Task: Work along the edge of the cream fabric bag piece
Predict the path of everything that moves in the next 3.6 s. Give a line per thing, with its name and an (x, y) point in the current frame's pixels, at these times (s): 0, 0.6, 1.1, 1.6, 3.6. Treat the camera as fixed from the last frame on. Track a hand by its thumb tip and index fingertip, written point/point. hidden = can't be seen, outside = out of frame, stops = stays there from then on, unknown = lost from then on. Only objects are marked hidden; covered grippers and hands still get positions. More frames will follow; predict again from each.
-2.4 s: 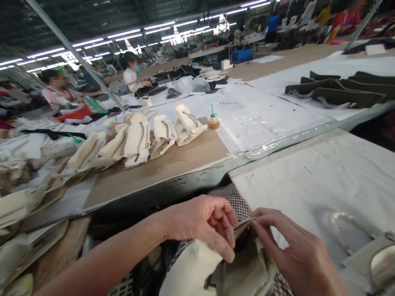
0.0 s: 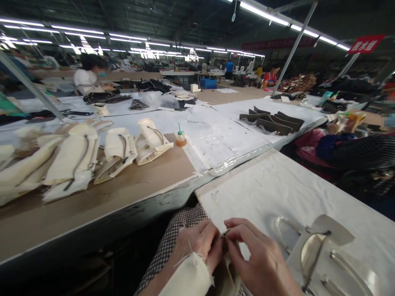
cream fabric bag piece: (209, 273) (203, 258) (202, 247) (204, 245) (193, 263)
left hand: (217, 239)/(216, 247) (193, 229)/(195, 235) (193, 223)/(193, 230) (193, 226)/(193, 233) (181, 222)/(187, 224)
right hand: (235, 238)/(228, 243) (212, 225)/(210, 229) (210, 216)/(206, 219) (208, 211)/(202, 216) (221, 265)/(215, 245)

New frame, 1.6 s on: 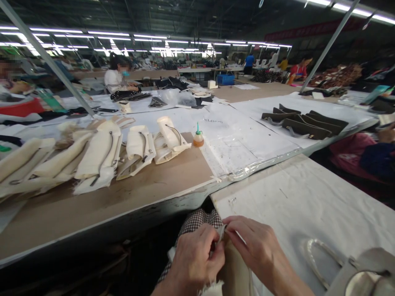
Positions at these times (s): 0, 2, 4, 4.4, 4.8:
cream fabric bag piece: (230, 271) (217, 293) outside stops
left hand: (216, 244)/(215, 251) (203, 239)/(210, 243) (245, 267)/(237, 270) (242, 255)/(240, 265) (245, 256)/(238, 265)
right hand: (234, 230)/(226, 234) outside/(240, 270) (246, 286)/(230, 259) (247, 288)/(235, 255) (248, 290)/(234, 255)

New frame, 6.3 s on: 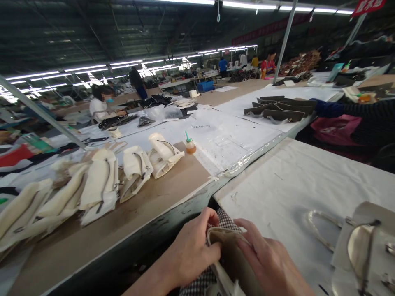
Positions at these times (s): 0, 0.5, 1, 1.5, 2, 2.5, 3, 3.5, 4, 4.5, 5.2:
cream fabric bag piece: (230, 265) (227, 262) (229, 262) (232, 265) (234, 267) (237, 263) (236, 255) (235, 255) (234, 252) (235, 258) (238, 253)
left hand: (216, 247)/(217, 229) (215, 237)/(217, 235) (218, 231)/(222, 236) (221, 231)/(224, 240) (222, 234)/(228, 240) (226, 227)/(230, 234) (225, 220)/(230, 229) (225, 221)/(230, 231) (228, 220)/(232, 224) (224, 226)/(228, 230) (227, 224)/(236, 228)
right hand: (242, 239)/(230, 230) (235, 237)/(233, 232) (239, 236)/(236, 231) (241, 236)/(237, 233) (241, 239)/(237, 235) (243, 235)/(232, 227) (239, 232)/(230, 232) (239, 235)/(230, 235) (240, 224)/(231, 221) (236, 225)/(230, 229) (235, 227)/(227, 229)

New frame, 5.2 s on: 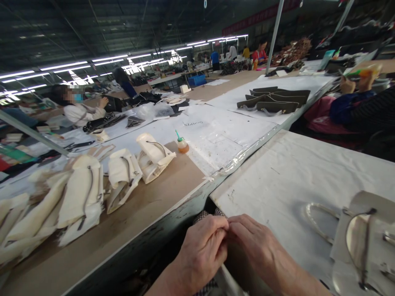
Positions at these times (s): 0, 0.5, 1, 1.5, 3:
left hand: (222, 237)/(232, 241) (219, 239)/(230, 239) (216, 239)/(219, 253) (215, 238)/(218, 252) (208, 239)/(214, 248)
right hand: (231, 237)/(223, 240) (234, 234)/(228, 243) (231, 237)/(232, 240) (234, 240)/(226, 246) (227, 235)/(219, 237)

